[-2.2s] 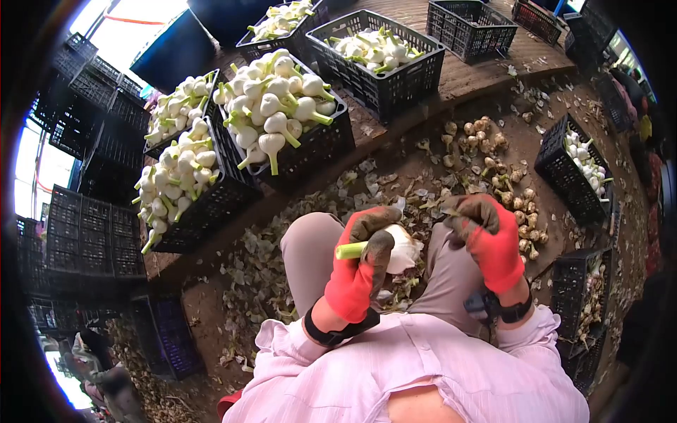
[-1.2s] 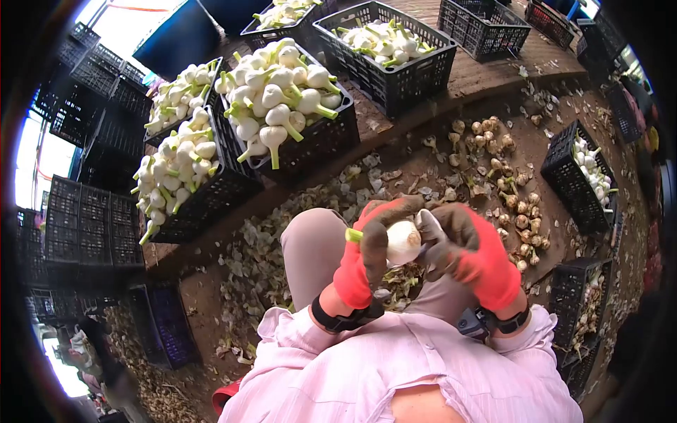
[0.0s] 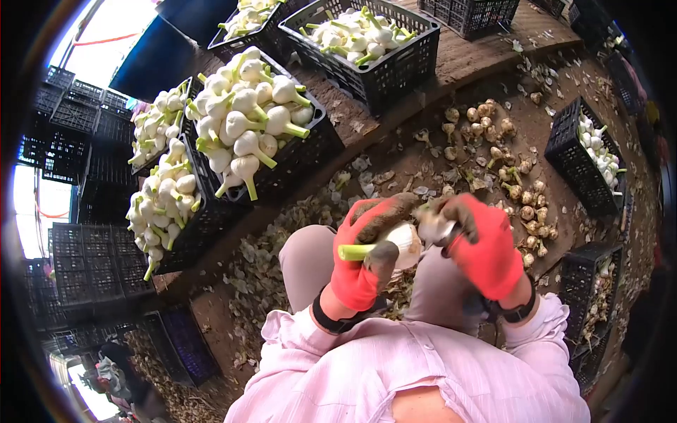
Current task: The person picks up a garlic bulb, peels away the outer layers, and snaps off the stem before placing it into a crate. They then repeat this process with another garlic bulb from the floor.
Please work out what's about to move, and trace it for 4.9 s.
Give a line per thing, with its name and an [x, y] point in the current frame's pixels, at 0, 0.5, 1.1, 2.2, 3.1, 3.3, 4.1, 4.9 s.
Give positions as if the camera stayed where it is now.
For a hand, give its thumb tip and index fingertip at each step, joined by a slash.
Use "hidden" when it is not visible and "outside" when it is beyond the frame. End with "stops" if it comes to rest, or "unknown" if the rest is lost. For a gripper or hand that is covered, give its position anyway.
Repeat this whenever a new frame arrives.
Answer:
garlic bulb with green stem: [398, 247] [434, 220] [406, 99] hidden hidden hidden hidden hidden
garlic bulb with long stem: hidden hidden hidden [515, 159] [386, 299] [351, 334] [324, 341] [343, 358]
left hand: [389, 254]/[400, 198] [427, 221]/[432, 179] [382, 83]/[408, 79] [514, 197]/[501, 152] [360, 297]/[405, 286] [322, 345]/[380, 323] [305, 360]/[327, 296] [330, 374]/[338, 308]
right hand: [438, 241]/[438, 223] [476, 212]/[457, 208] [488, 210]/[482, 189] [512, 188]/[519, 168] [431, 308]/[438, 291] [401, 346]/[400, 317] [337, 360]/[336, 321] [369, 378]/[367, 351]

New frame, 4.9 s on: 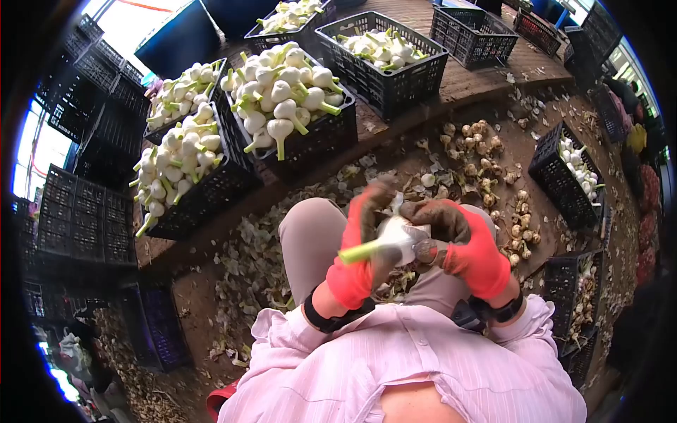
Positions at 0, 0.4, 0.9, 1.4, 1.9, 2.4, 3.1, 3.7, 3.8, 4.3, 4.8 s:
garlic bulb with long stem: [396, 239] [407, 207] [446, 158] [394, 47] [440, 96] [453, 119] [437, 52] hidden hidden hidden hidden
garlic bulb with green stem: hidden hidden [441, 180] [441, 180] [441, 180] [441, 180] [441, 180] [457, 184] [473, 179] [487, 196] [462, 224]
left hand: [392, 241]/[390, 197] [393, 199]/[404, 170] [447, 161]/[447, 128] [413, 37]/[424, 38] [439, 81]/[451, 79] [444, 107]/[453, 110] [443, 88]/[434, 79] [463, 174]/[462, 179] [479, 165]/[478, 172] [493, 219]/[491, 161] [486, 255]/[471, 186]
right hand: [423, 256]/[419, 228] [488, 198]/[472, 190] [492, 167]/[484, 167] [451, 189]/[449, 178] [474, 120]/[474, 116] [467, 128]/[465, 117] [479, 185]/[480, 183] [480, 197]/[485, 181] [481, 187]/[484, 172] [523, 186]/[504, 184] [502, 220]/[484, 217]

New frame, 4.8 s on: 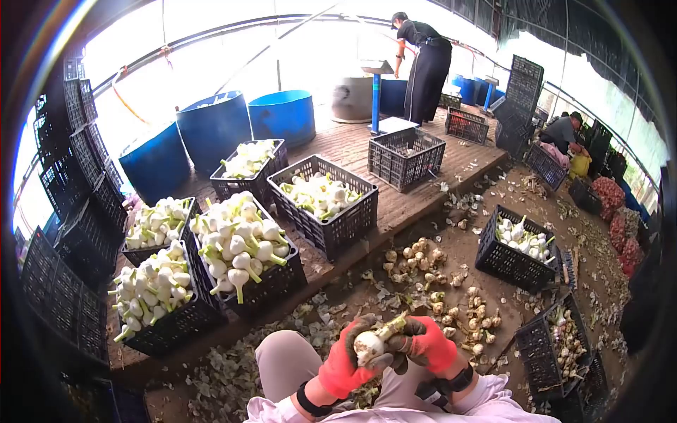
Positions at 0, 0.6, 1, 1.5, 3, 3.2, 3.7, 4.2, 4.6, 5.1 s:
garlic bulb with green stem: [370, 345] [352, 333] [345, 337] [345, 340] [329, 348] [336, 340] [335, 289] [318, 188] hidden hidden
garlic bulb with green stem: hidden hidden hidden hidden hidden hidden hidden hidden [432, 279] [379, 332]
left hand: [390, 363]/[365, 319] [348, 334]/[351, 320] [351, 345]/[348, 324] [354, 358]/[336, 318] [307, 331]/[331, 328] [314, 319]/[338, 314] [324, 269]/[344, 265] [323, 181]/[323, 188] [427, 299]/[424, 271] [390, 350]/[375, 306]
right hand: [394, 338]/[385, 338] [374, 335]/[371, 325] [366, 344]/[363, 334] [364, 351]/[360, 342] [368, 331]/[369, 325] [354, 346]/[350, 330] [419, 310]/[416, 305] [435, 335]/[433, 330] [436, 281]/[430, 279] [397, 324]/[390, 324]

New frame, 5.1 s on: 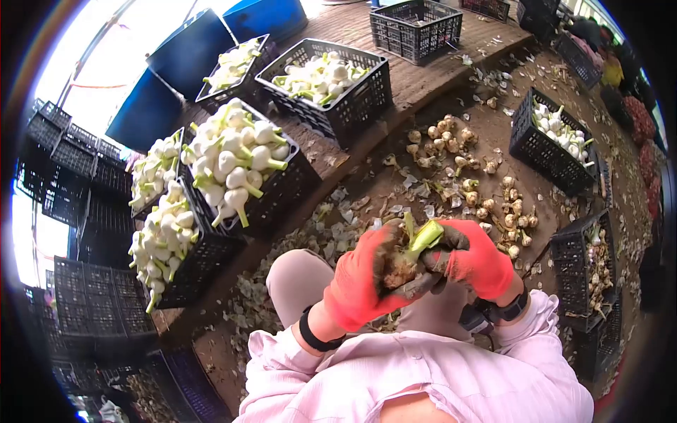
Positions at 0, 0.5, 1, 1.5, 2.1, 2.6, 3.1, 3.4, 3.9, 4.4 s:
garlic bulb with green stem: [401, 266] [352, 283] [332, 271] [335, 249] [315, 292] [322, 297] [312, 311] [309, 305] [315, 298] [314, 256]
left hand: [417, 287]/[394, 226] [356, 294]/[365, 250] [324, 273]/[334, 251] [296, 270]/[335, 243] [290, 288]/[321, 258] [294, 286]/[318, 269] [300, 312]/[316, 282] [294, 311]/[308, 274] [291, 288]/[309, 267] [302, 257]/[289, 198]
right hand: [427, 257]/[417, 253] [384, 288]/[373, 267] [369, 284]/[361, 275] [369, 257]/[363, 241] [334, 300]/[340, 268] [357, 269]/[356, 254] [322, 310]/[327, 298] [333, 301]/[331, 292] [372, 251]/[375, 245] [381, 215]/[383, 216]

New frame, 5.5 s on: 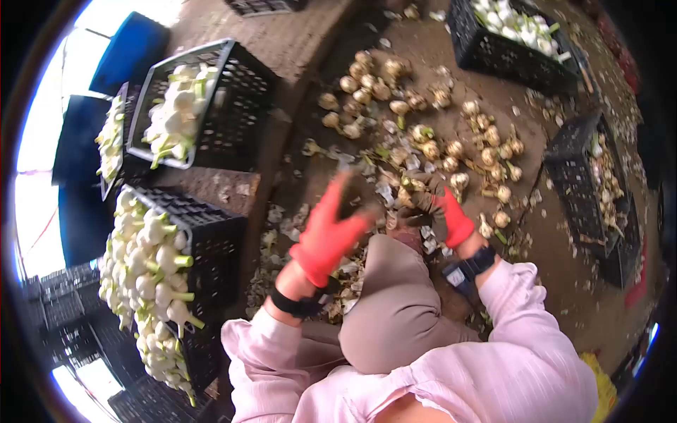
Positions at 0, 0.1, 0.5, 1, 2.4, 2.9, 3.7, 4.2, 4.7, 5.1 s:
garlic bulb with green stem: [415, 195] [383, 207] outside outside outside outside outside outside [262, 386] [154, 129]
left hand: [375, 212]/[355, 173] [398, 277]/[361, 194] outside/[283, 420] outside outside/[255, 420] outside outside outside [261, 398]/[243, 338] [133, 135]/[155, 119]
right hand: [419, 192]/[412, 179] [396, 220]/[377, 190] outside outside outside outside/[275, 418] outside outside [336, 324]/[326, 298] [487, 223]/[506, 211]

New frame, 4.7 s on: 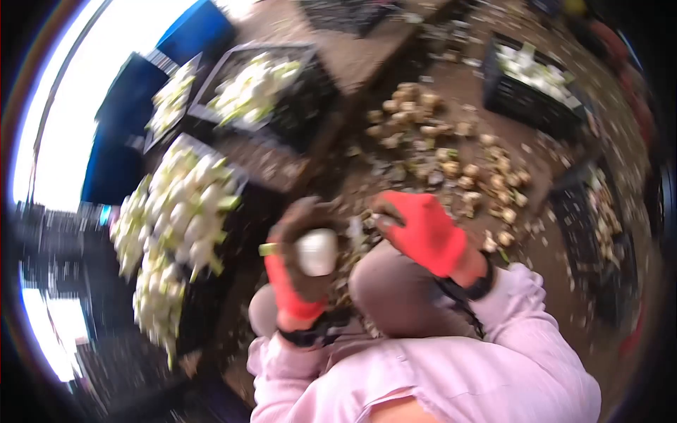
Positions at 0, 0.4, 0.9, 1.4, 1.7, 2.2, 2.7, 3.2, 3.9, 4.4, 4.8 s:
garlic bulb with green stem: [315, 252] [246, 86] hidden hidden hidden hidden hidden hidden hidden hidden hidden
garlic bulb with short stem: hidden hidden hidden hidden hidden [409, 142] [334, 299] [301, 346] [269, 356] [282, 380] [272, 382]
left hand: [317, 252]/[313, 208] [230, 83]/[248, 79] [389, 147]/[393, 150] [401, 175]/[395, 178] [383, 182]/[376, 186] [422, 152]/[403, 133] [353, 305]/[328, 259] [291, 361]/[302, 321] [224, 349]/[267, 319] [255, 391]/[274, 343] [246, 377]/[265, 354]
right hand: [380, 224]/[376, 203] [492, 235]/[509, 227] [466, 184]/[474, 173] [472, 170]/[477, 157] [453, 130]/[448, 115] [415, 156]/[411, 130] [360, 299]/[352, 283] [337, 341]/[319, 323] [317, 358]/[305, 344] [286, 376]/[289, 360] [301, 343]/[289, 329]

